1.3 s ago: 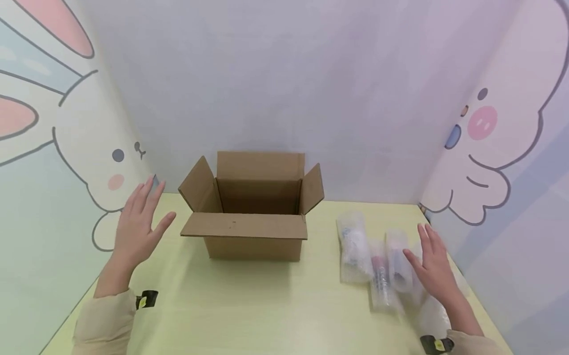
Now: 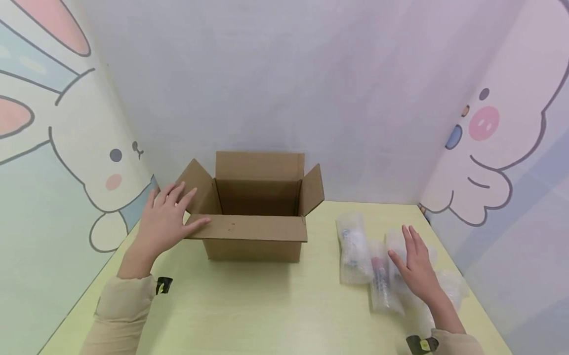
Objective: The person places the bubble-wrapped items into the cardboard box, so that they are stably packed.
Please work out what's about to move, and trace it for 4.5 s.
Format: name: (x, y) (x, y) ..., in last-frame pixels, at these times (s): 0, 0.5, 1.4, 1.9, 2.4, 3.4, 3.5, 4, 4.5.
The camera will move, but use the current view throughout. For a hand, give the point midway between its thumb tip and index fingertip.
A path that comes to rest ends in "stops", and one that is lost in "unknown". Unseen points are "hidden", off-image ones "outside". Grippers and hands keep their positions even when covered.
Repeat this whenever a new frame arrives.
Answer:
open cardboard box: (255, 213) (254, 214) (256, 213) (256, 213) (258, 214) (264, 216) (265, 217) (272, 221) (275, 222)
bubble-wrapped white and light blue item: (355, 249) (355, 249) (355, 249) (355, 249) (353, 248) (368, 263) (367, 263) (367, 262) (373, 260)
left hand: (197, 206) (194, 214) (196, 220) (197, 221) (200, 222) (209, 232) (211, 233) (217, 237) (220, 239)
right hand: (401, 240) (388, 242) (367, 239) (359, 240) (351, 248) (367, 266) (367, 266) (364, 264) (373, 257)

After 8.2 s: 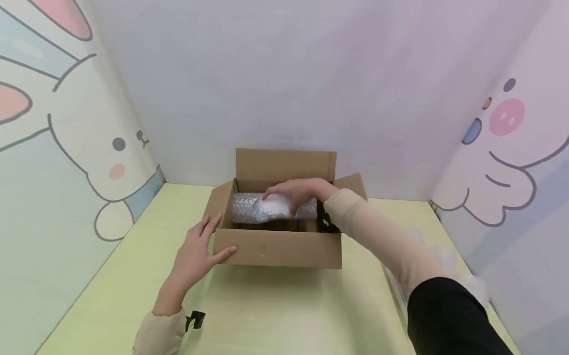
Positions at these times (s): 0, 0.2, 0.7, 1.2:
bubble-wrapped white and light blue item: (274, 207) (273, 211) (274, 221) (275, 221)
right hand: (276, 210) (274, 214) (273, 224) (275, 223)

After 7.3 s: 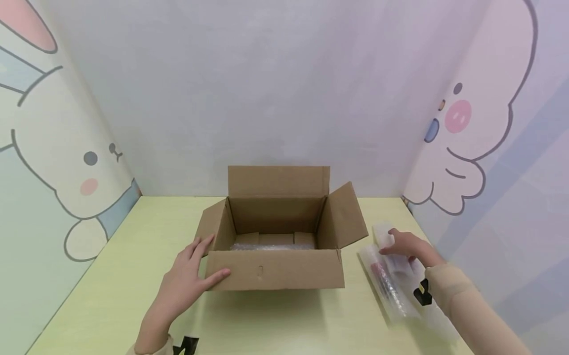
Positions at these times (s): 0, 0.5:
bubble-wrapped blue-purple item: (395, 254) (401, 235)
right hand: (390, 244) (398, 223)

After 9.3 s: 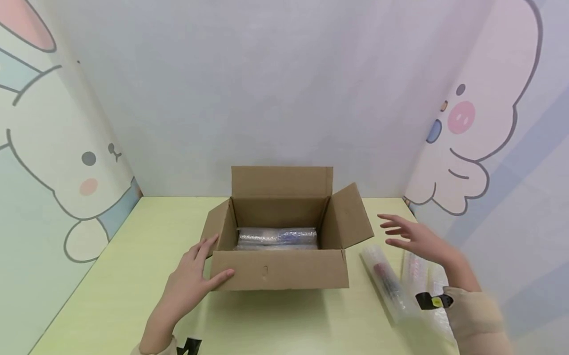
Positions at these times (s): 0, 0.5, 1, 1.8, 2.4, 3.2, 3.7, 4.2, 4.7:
bubble-wrapped dark item with pink cap: (389, 283) (389, 283) (389, 283) (389, 284) (390, 284) (399, 270) (409, 249) (418, 221) (412, 188)
right hand: (384, 231) (385, 256) (384, 274) (380, 275) (380, 275) (389, 260) (397, 242) (407, 213) (398, 181)

